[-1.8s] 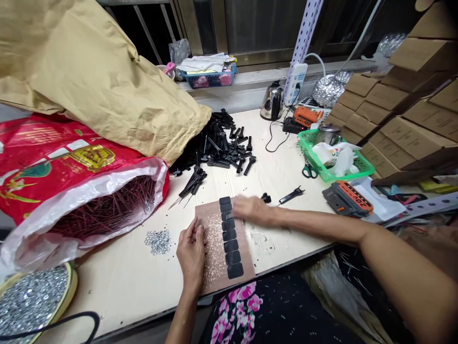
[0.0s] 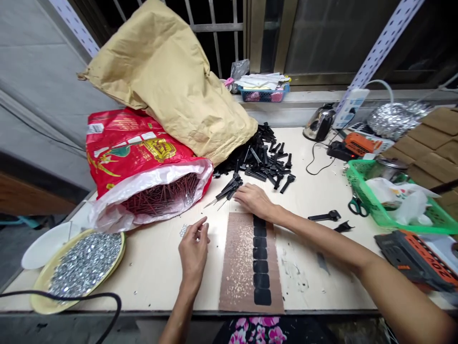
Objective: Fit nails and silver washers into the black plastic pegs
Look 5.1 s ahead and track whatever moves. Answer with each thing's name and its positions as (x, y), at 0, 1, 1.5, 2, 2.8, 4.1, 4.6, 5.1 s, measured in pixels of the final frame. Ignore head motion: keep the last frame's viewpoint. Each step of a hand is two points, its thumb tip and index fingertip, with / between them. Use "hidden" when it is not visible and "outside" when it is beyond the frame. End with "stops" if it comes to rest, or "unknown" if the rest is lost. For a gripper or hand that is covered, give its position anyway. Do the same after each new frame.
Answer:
black plastic peg with nail: (240, 194) (224, 217) (230, 225) (244, 226) (266, 229) (272, 226) (277, 229) (294, 218)
left hand: (205, 225)/(204, 218) (179, 233)/(179, 236) (203, 228)/(201, 227) (220, 224)/(215, 220) (234, 222)/(230, 221) (241, 219)/(239, 220) (246, 219)/(243, 220) unknown
right hand: (237, 199)/(237, 200) (216, 223)/(209, 221) (220, 232)/(210, 228) (235, 226)/(230, 225) (244, 223)/(245, 224) (250, 221)/(250, 222) (255, 222)/(257, 223) (273, 222)/(275, 224)

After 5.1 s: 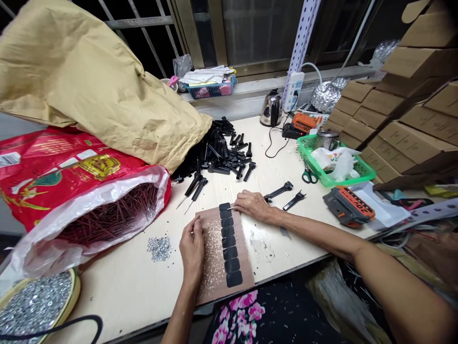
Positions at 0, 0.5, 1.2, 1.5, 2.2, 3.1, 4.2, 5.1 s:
black plastic peg with nail: (254, 204) (261, 213) (244, 209) (236, 212) (239, 213) (204, 226) (228, 218) (229, 221)
right hand: (235, 213)/(240, 214) (235, 226)/(239, 230) (234, 210)/(233, 213) (226, 214)/(226, 216) (231, 216)/(226, 214) (195, 231)/(190, 231) (207, 225)/(209, 226) (206, 225)/(209, 226)

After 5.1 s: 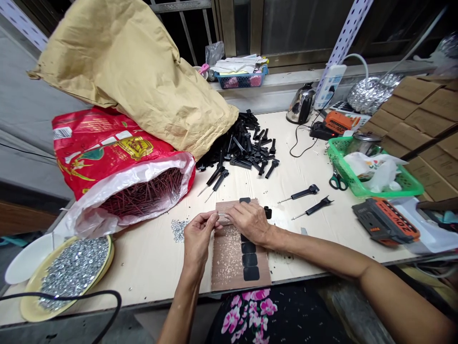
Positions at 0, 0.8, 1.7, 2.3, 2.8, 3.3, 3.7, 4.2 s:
black plastic peg with nail: (252, 214) (258, 215) (273, 213) (282, 211) (298, 195) stops
black plastic peg with nail: (220, 180) (220, 180) (220, 180) (220, 180) (220, 180) (214, 186) (222, 199) (218, 219)
left hand: (219, 215)/(218, 214) (226, 215)/(224, 214) (225, 214)/(222, 207) (225, 214)/(222, 208) (219, 220)/(221, 215) (172, 243)/(176, 241) (187, 246)/(191, 243) (189, 242)/(190, 239)

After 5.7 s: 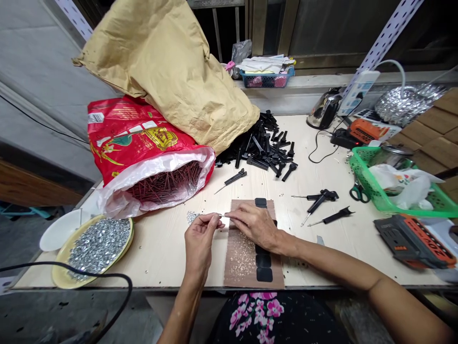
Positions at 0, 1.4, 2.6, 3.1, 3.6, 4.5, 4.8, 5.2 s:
black plastic peg with nail: (242, 218) (264, 222) (300, 207) (302, 217) (304, 228) (340, 207) stops
black plastic peg with nail: (235, 178) (235, 178) (235, 178) (235, 178) (235, 178) (233, 178) (233, 184) (243, 188)
left hand: (219, 217)/(216, 216) (234, 218)/(232, 217) (245, 252)/(243, 237) (244, 250)/(242, 238) (243, 248)/(240, 235) (228, 250)/(229, 239) (193, 248)/(195, 244) (198, 239)/(199, 239)
right hand: (234, 220)/(225, 216) (241, 220)/(241, 218) (271, 216)/(271, 216) unknown

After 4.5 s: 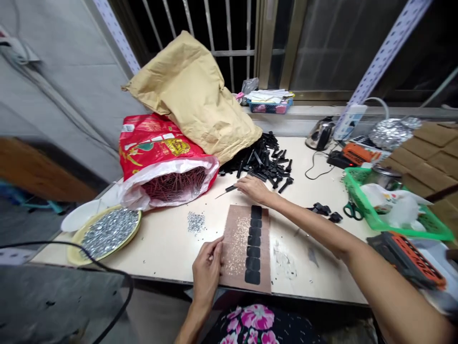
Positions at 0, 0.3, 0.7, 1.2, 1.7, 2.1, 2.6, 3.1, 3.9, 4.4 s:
black plastic peg with nail: (233, 186) (233, 193) (240, 195) (232, 220) (240, 220) (244, 223) (246, 223) (255, 226) (292, 230) (292, 212)
left hand: (220, 245)/(222, 238) (189, 242)/(192, 241) (195, 235)/(196, 237) (210, 221)/(210, 221) (217, 220)/(217, 220) (224, 220)/(224, 222) (229, 220)/(229, 221) (235, 221)/(234, 222) (244, 219)/(241, 213) (243, 219)/(240, 212)
right hand: (239, 189)/(236, 188) (228, 194)/(229, 195) (235, 195)/(230, 193) (224, 220)/(221, 219) (231, 219)/(232, 223) (237, 221)/(237, 224) (239, 219)/(241, 226) (243, 222)/(242, 224) (264, 228)/(265, 232) (268, 222)/(268, 230)

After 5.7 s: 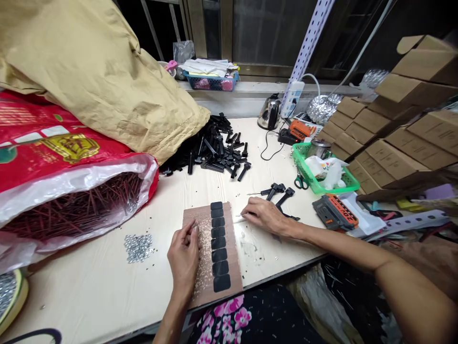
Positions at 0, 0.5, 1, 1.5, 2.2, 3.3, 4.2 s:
black plastic peg with nail: (258, 215) (243, 207) (267, 203) (289, 199) stops
bunch of black plastic pegs: hidden hidden hidden (207, 199) (210, 190) (189, 188) (161, 207)
left hand: (197, 229)/(194, 220) (197, 228)/(194, 219) (197, 226)/(194, 219) (210, 200)/(216, 201) (218, 183)/(218, 179) (198, 181)/(195, 177) (180, 199)/(176, 200)
right hand: (244, 215)/(242, 217) (231, 210)/(228, 213) (246, 174)/(241, 174) (218, 209)/(207, 208) (227, 172)/(223, 173) (220, 172)/(220, 161) (208, 179)/(211, 174)

